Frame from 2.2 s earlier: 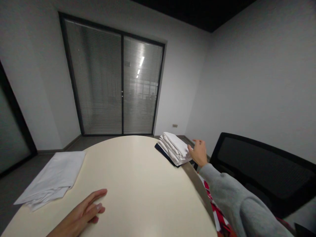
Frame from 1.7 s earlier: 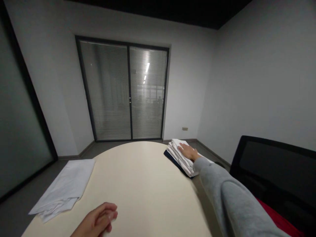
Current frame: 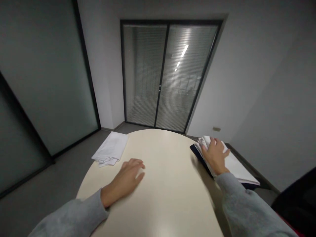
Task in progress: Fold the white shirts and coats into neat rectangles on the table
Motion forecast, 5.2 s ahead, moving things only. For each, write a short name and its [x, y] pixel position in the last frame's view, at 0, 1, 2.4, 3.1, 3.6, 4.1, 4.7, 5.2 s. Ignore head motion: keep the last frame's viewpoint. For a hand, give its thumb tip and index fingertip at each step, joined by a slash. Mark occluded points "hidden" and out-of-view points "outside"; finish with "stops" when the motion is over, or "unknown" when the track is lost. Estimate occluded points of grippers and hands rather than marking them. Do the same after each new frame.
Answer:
white long-sleeved coat: [112, 147] [150, 175] [160, 174] [160, 175] [162, 173] [173, 172] [157, 169] [157, 157]
left hand: [143, 172]/[145, 169] [144, 159]/[142, 149] [146, 170]/[146, 172] [146, 162]/[148, 155] [154, 165]/[156, 153] [156, 190]/[157, 172] [145, 165]/[144, 155] [148, 151]/[147, 146]
right hand: [203, 144]/[209, 138] [168, 170]/[167, 168] [184, 210]/[175, 206] [175, 163]/[178, 154] [153, 183]/[157, 161] [209, 159]/[212, 152] [160, 169]/[162, 157] [162, 156]/[163, 148]

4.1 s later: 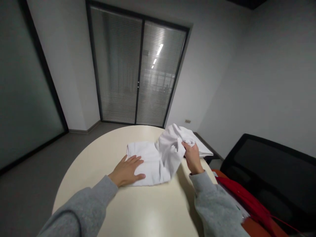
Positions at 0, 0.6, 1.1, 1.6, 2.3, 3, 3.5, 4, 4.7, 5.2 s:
white long-sleeved coat: [157, 160] [143, 160] [143, 150] [140, 147] [146, 155] [143, 172] [140, 179] [142, 187] [142, 188] [145, 186]
left hand: [145, 176]/[144, 162] [132, 158]/[130, 150] [134, 145]/[132, 141] [133, 138]/[132, 137] [142, 149]/[140, 148] [120, 187]/[131, 175] [105, 231]/[121, 211] [102, 218]/[111, 185] [82, 222]/[91, 204] [128, 153]/[127, 146]
right hand: [183, 142]/[185, 137] [147, 158]/[147, 148] [147, 148]/[147, 141] [142, 133]/[144, 131] [148, 191]/[146, 188] [162, 170]/[162, 164] [170, 173]/[166, 157] [200, 213]/[197, 198] [203, 219]/[198, 218] [165, 167]/[163, 158]

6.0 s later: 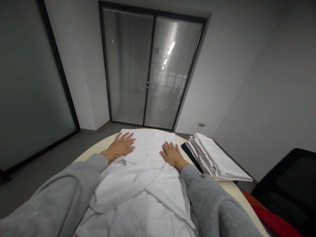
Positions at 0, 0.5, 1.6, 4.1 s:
white long-sleeved coat: [143, 174] [143, 187] [139, 187] [144, 236]
left hand: [134, 147]/[135, 142] [116, 234]/[130, 214] outside [61, 134]/[32, 119]
right hand: [161, 152]/[162, 145] [164, 201]/[158, 198] [167, 197]/[166, 186] [304, 199]/outside

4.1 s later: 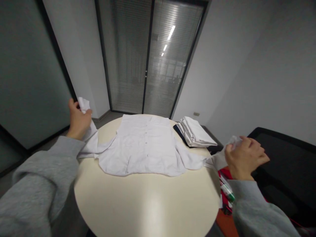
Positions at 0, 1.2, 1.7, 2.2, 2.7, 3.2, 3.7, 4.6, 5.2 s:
left hand: [91, 110]/[74, 99] [148, 160]/[152, 150] stops
right hand: [233, 144]/[241, 137] [203, 162]/[202, 157] [206, 161]/[203, 158] [203, 146]/[210, 140] [217, 145]/[219, 144] [221, 147]/[238, 145] [207, 150]/[209, 152] [212, 147]/[212, 146] [234, 139]/[229, 134]

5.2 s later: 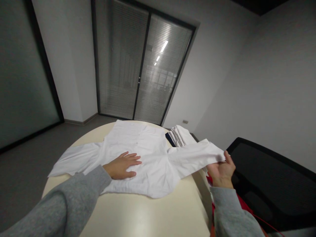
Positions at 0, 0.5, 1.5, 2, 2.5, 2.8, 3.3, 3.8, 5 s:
white long-sleeved coat: [137, 156] [133, 156] [137, 161] [135, 163] [128, 162] [132, 163] [134, 163] [133, 164] [132, 168]
left hand: [135, 175]/[142, 164] [169, 181]/[169, 163] [169, 209]/[178, 188] [174, 212]/[180, 189] unknown
right hand: [223, 150]/[218, 145] [235, 170]/[233, 163] [240, 146]/[242, 146] [186, 121]/[185, 114] [151, 157]/[149, 147] [173, 172]/[173, 160] [176, 162]/[172, 159] [176, 157]/[175, 154] [172, 158]/[170, 151]

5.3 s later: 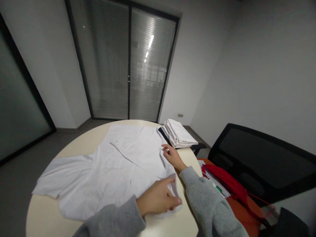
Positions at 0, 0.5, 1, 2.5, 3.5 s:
white long-sleeved coat: [124, 168] [130, 169] [133, 168] [128, 170] [128, 165]
left hand: [182, 201]/[175, 188] [117, 140]/[112, 139] [109, 135]/[108, 132] [183, 214]/[194, 200] [174, 173]/[175, 174]
right hand: [165, 154]/[162, 147] [163, 155]/[161, 150] [167, 151]/[165, 147] [167, 153]/[166, 152] [175, 176]/[175, 172]

